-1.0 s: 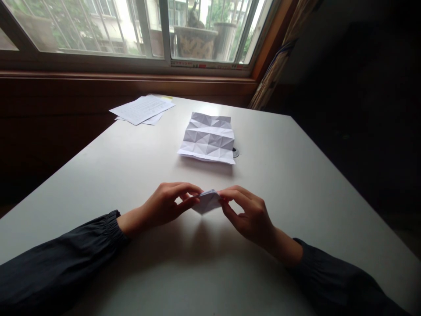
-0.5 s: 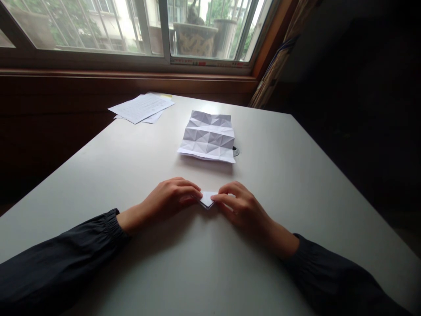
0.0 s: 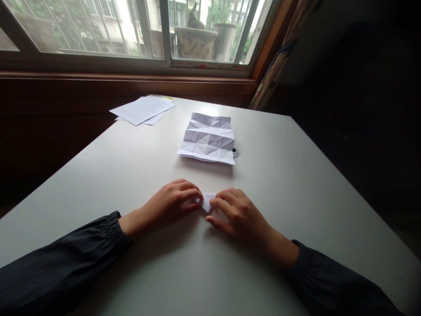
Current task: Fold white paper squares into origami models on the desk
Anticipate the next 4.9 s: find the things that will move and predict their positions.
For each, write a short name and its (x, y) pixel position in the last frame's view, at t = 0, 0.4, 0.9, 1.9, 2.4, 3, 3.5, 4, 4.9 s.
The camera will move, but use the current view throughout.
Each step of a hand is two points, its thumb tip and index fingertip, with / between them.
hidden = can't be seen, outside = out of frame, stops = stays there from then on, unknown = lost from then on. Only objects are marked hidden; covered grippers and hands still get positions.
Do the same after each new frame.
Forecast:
white origami paper boat: (207, 202) (203, 198) (204, 200) (203, 191) (203, 190) (205, 186) (209, 181) (211, 186) (208, 189)
left hand: (199, 206)/(201, 201) (204, 212)/(205, 196) (206, 209)/(206, 176) (208, 196)/(204, 193) (204, 190)/(203, 183) (200, 184)/(202, 174) (194, 176)/(190, 172) (195, 186)/(195, 184) (196, 186)/(196, 181)
right hand: (209, 217)/(212, 207) (212, 209)/(207, 197) (214, 209)/(212, 199) (208, 190)/(209, 186) (215, 191)/(218, 190) (219, 192)/(221, 187) (229, 183)/(233, 182) (221, 195)/(219, 184) (222, 199)/(219, 199)

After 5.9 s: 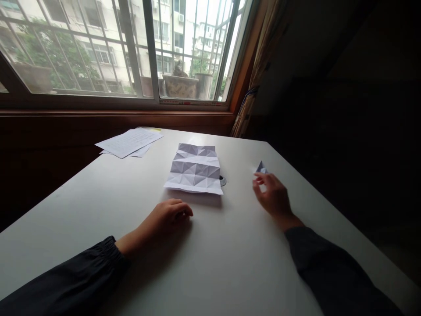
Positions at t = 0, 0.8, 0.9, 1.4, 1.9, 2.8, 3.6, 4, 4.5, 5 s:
creased white origami paper: (195, 168) (195, 162) (196, 171) (197, 215) (199, 213) (200, 219) (201, 215) (200, 214) (195, 212) (195, 212)
left hand: (186, 216)/(191, 218) (188, 214)/(195, 216) (180, 205)/(187, 203) (173, 230)/(182, 192) (171, 211)/(173, 181) (178, 223)/(180, 200) (186, 221)/(188, 219) (188, 237)/(190, 213) (189, 240)/(190, 215) (182, 227)/(189, 216)
right hand: (255, 182)/(254, 176) (214, 187)/(208, 183) (214, 200)/(208, 196) (227, 239)/(218, 219) (223, 221)/(223, 195) (223, 217)/(218, 206) (220, 215)/(215, 202) (219, 212)/(215, 198) (212, 241)/(204, 211) (215, 229)/(204, 217)

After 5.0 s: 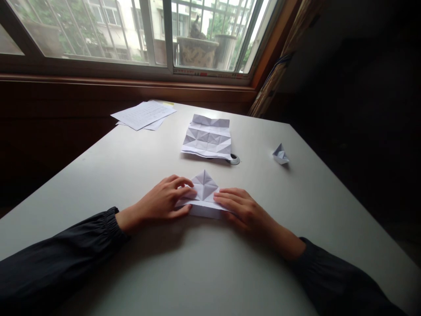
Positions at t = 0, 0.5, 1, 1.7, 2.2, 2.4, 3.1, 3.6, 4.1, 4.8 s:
left hand: (190, 207)/(198, 197) (187, 192)/(191, 178) (190, 197)/(197, 178) (183, 199)/(193, 200) (187, 193)/(193, 176) (187, 192)/(194, 178) (194, 195)/(194, 185) (192, 186)/(197, 168) (192, 188)/(192, 192) (192, 199)/(202, 204)
right hand: (225, 213)/(214, 200) (228, 201)/(218, 191) (224, 205)/(220, 184) (229, 206)/(220, 202) (231, 200)/(228, 187) (231, 199)/(223, 193) (224, 198)/(224, 191) (222, 192)/(224, 182) (228, 195)/(219, 196) (222, 205)/(209, 184)

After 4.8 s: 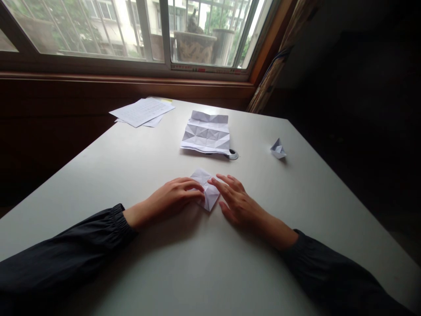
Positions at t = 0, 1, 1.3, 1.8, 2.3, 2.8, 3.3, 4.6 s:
creased white origami paper: (207, 190) (206, 190) (206, 187) (208, 189) (208, 202) (210, 200) (206, 200) (206, 192)
left hand: (194, 196)/(204, 201) (197, 207)/(207, 200) (196, 199)/(204, 197) (202, 182)/(201, 186) (195, 193)/(196, 184) (194, 196)/(205, 187) (193, 191)/(205, 184) (191, 198)/(193, 195)
right hand: (223, 201)/(211, 181) (222, 203)/(211, 196) (222, 203)/(211, 190) (227, 191)/(225, 182) (222, 192)/(217, 191) (222, 190)/(218, 183) (219, 196)/(210, 191) (224, 197)/(223, 198)

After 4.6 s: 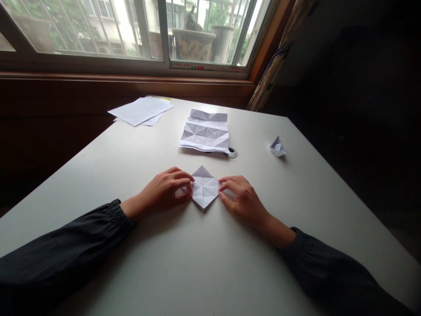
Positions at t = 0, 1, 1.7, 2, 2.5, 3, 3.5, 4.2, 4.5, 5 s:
creased white origami paper: (205, 188) (206, 183) (203, 187) (205, 186) (205, 186) (205, 189) (205, 187) (207, 182) (204, 179) (202, 178)
left hand: (190, 194)/(192, 191) (188, 188)/(193, 188) (189, 191)/(190, 193) (191, 189)/(196, 183) (191, 191)/(198, 181) (192, 200)/(204, 190) (192, 197)/(200, 184) (195, 191)/(203, 173) (198, 189)/(206, 174) (199, 185)/(205, 174)
right hand: (222, 192)/(222, 193) (227, 194)/(223, 189) (220, 198)/(214, 196) (221, 197)/(213, 186) (220, 197)/(213, 183) (219, 197)/(212, 185) (219, 198)/(212, 182) (218, 188)/(221, 167) (202, 193)/(211, 168) (204, 192)/(205, 168)

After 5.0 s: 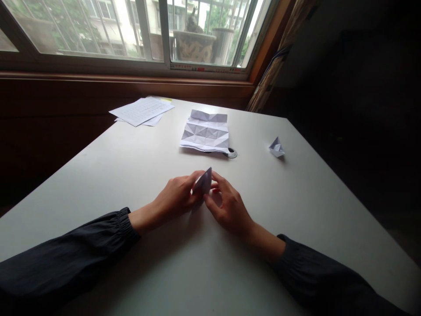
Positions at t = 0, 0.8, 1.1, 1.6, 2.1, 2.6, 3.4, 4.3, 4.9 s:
creased white origami paper: (205, 183) (210, 193) (206, 194) (204, 193) (205, 197) (205, 198) (211, 189) stops
left hand: (202, 190)/(208, 178) (203, 186)/(210, 181) (199, 198)/(204, 188) (199, 200)/(199, 199) (199, 195)/(199, 193) (197, 193)/(201, 189) (199, 196)/(205, 192) (205, 202)/(208, 195) (207, 190)/(206, 181)
right hand: (207, 196)/(208, 173) (225, 199)/(216, 193) (217, 200)/(209, 194) (217, 204)/(209, 198) (216, 195)/(210, 192) (211, 205)/(209, 188) (220, 197)/(215, 189) (217, 192)/(213, 181) (219, 189)/(216, 182)

